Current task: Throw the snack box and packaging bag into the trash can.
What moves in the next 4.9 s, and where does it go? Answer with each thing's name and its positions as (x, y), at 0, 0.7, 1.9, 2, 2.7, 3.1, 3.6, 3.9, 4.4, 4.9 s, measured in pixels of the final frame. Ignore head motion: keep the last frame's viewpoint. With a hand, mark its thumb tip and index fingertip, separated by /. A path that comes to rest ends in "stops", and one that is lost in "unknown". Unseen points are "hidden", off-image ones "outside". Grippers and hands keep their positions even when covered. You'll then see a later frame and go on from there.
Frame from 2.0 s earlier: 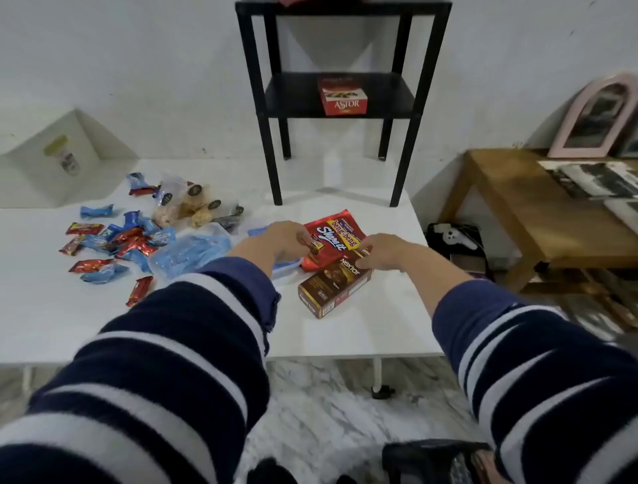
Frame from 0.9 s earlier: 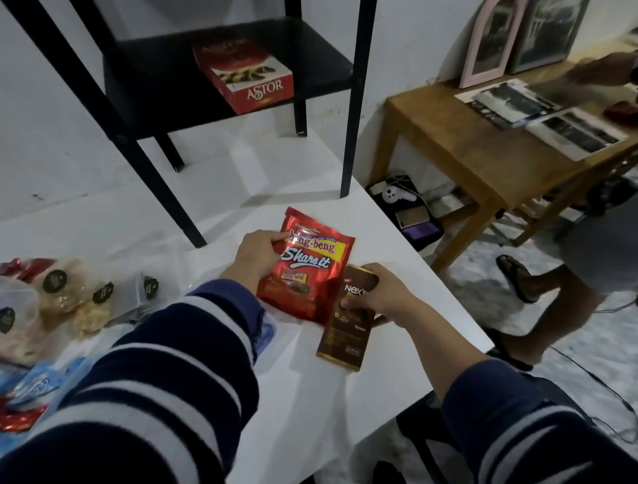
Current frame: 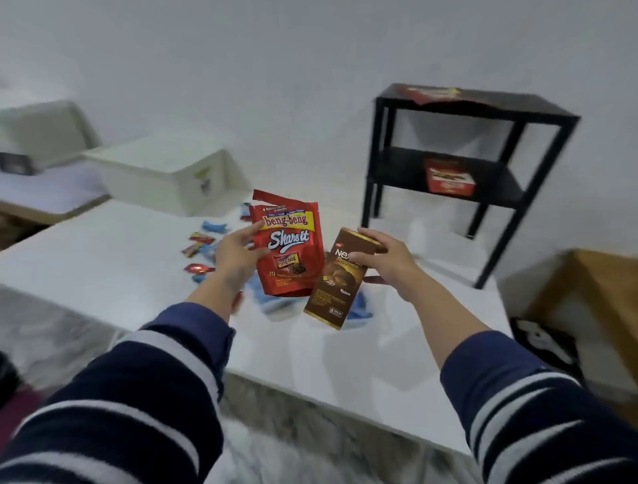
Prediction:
red Beng-Beng Share It pouch: (287, 245) outside outside outside outside hidden hidden hidden hidden hidden
brown Nextar snack box: (341, 278) outside outside outside hidden hidden hidden hidden hidden hidden
left hand: (270, 251)/(262, 223) outside outside outside outside outside (48, 232)/(78, 219) (131, 245)/(160, 232) (314, 156)/(332, 149) (410, 119)/(433, 108)
right hand: (348, 256)/(354, 230) outside outside outside outside outside (65, 236)/(97, 226) (146, 265)/(179, 253) (322, 217)/(341, 210) (422, 177)/(442, 164)

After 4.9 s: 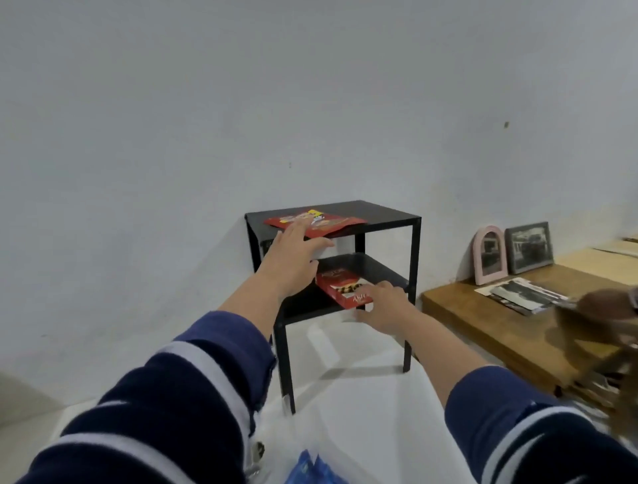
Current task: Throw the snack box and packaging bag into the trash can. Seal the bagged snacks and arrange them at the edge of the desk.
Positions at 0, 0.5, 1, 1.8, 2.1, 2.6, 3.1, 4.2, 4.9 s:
red Beng-Beng pouch with torn strip: (315, 222) (309, 219) (244, 270) hidden hidden hidden hidden hidden hidden
red Astor snack box: (345, 287) (348, 283) (356, 329) hidden hidden hidden hidden hidden hidden
left hand: (316, 257)/(332, 242) (312, 250)/(324, 224) (236, 282)/(223, 236) unknown
right hand: (351, 310)/(356, 286) (343, 295)/(358, 284) (350, 354)/(359, 318) unknown

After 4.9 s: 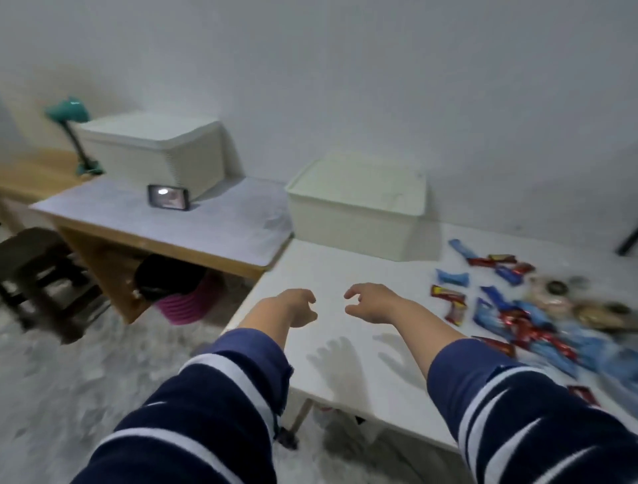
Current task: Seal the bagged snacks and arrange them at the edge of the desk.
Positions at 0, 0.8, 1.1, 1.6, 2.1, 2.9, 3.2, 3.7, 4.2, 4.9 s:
clear bag of pink and white snacks: (550, 293) (550, 293) (559, 290) (557, 291) (558, 291) (558, 290) (559, 289) (564, 289) (573, 288) (585, 288)
left hand: (316, 312)/(313, 297) (516, 288)/(512, 277) (551, 293)/(543, 268) (567, 312)/(542, 260) (571, 309)/(543, 263) (567, 309)/(540, 265) (567, 308)/(538, 266) (565, 305)/(538, 265) (574, 301)/(548, 262) (578, 307)/(558, 263)
right hand: (347, 306)/(345, 295) (565, 281)/(556, 275) (607, 278)/(601, 272) (599, 278)/(597, 283) (597, 280)/(599, 281) (584, 274)/(582, 274) (582, 274)/(580, 272) (578, 272)/(578, 270) (581, 270)/(579, 268) (582, 264)/(586, 262)

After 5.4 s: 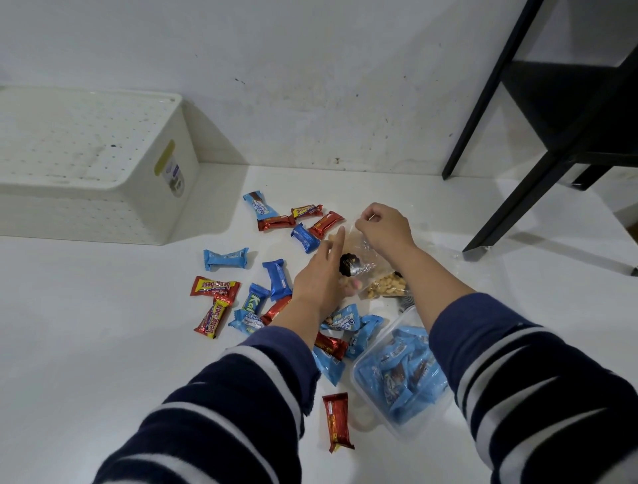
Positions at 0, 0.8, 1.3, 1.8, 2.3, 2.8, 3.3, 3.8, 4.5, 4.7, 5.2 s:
clear bag of pink and white snacks: (354, 263) (343, 259) (337, 258) (326, 239) (249, 148) stops
left hand: (358, 282)/(340, 225) (337, 218)/(342, 238) (339, 252)/(318, 236) (320, 252)/(313, 214) (247, 163)/(235, 133) (240, 166)/(232, 138) (339, 223)/(336, 199) (346, 257)/(362, 214) (365, 282)/(336, 224) (371, 277)/(340, 223) (363, 274)/(342, 217)
right hand: (359, 224)/(358, 225) (357, 232)/(354, 237) (355, 225)/(353, 232) (347, 237)/(347, 212) (261, 150)/(259, 125) (267, 161)/(254, 143) (347, 194)/(339, 188) (425, 247)/(425, 249) (407, 230)/(402, 233) (408, 232)/(404, 231) (399, 226)/(397, 228)

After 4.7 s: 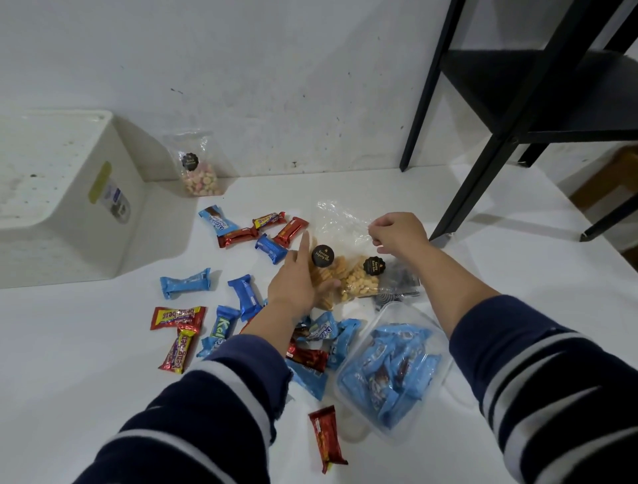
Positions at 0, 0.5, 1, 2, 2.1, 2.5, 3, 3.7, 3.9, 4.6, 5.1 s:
clear bag of orange-brown crackers: (332, 255) (330, 257) (336, 259) (341, 261) (341, 261) (341, 262) (333, 259) (323, 269) (324, 270) (316, 258) (240, 164)
left hand: (342, 281)/(304, 229) (334, 279)/(304, 223) (335, 279)/(315, 224) (342, 282)/(323, 223) (341, 282)/(324, 223) (342, 285)/(326, 225) (336, 280)/(315, 225) (322, 214)/(328, 224) (322, 221)/(327, 231) (316, 271)/(295, 228) (242, 181)/(218, 146)
right hand: (372, 229)/(368, 229) (363, 225)/(361, 227) (363, 221)/(361, 224) (360, 213)/(358, 217) (361, 210)/(358, 214) (357, 208)/(351, 209) (353, 200)/(350, 211) (346, 222)/(343, 229) (348, 222)/(344, 228) (331, 249)/(333, 225) (253, 158)/(252, 133)

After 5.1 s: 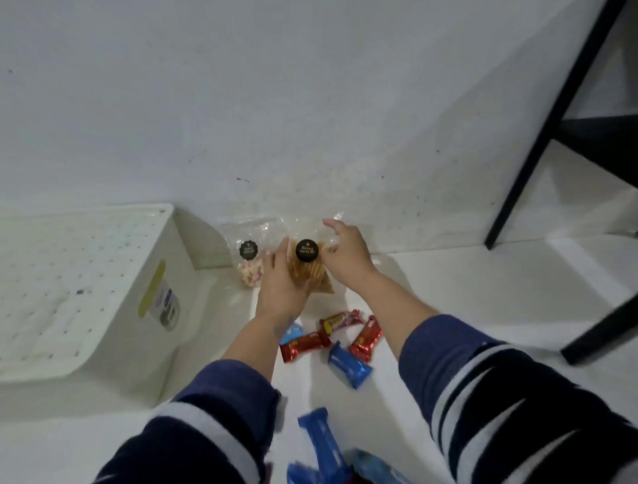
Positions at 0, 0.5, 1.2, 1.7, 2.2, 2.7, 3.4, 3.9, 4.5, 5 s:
clear bag of yellow nuts: outside outside outside (546, 472) (504, 467) (503, 468) (508, 477) (526, 483) outside outside
left hand: (312, 276)/(284, 236) (317, 294)/(312, 263) (486, 448)/(484, 363) (484, 468)/(439, 359) (467, 459)/(404, 358) (465, 453)/(403, 354) (472, 461)/(413, 355) (467, 467)/(433, 354) (468, 463)/(449, 352) (466, 459)/(456, 356)
right hand: (325, 249)/(323, 219) (345, 272)/(338, 252) (599, 411)/(575, 374) (542, 375)/(538, 358) (511, 369)/(502, 371) (510, 375)/(502, 375) (498, 369)/(489, 369) (496, 362)/(488, 361) (501, 356)/(494, 356) (500, 356)/(497, 357)

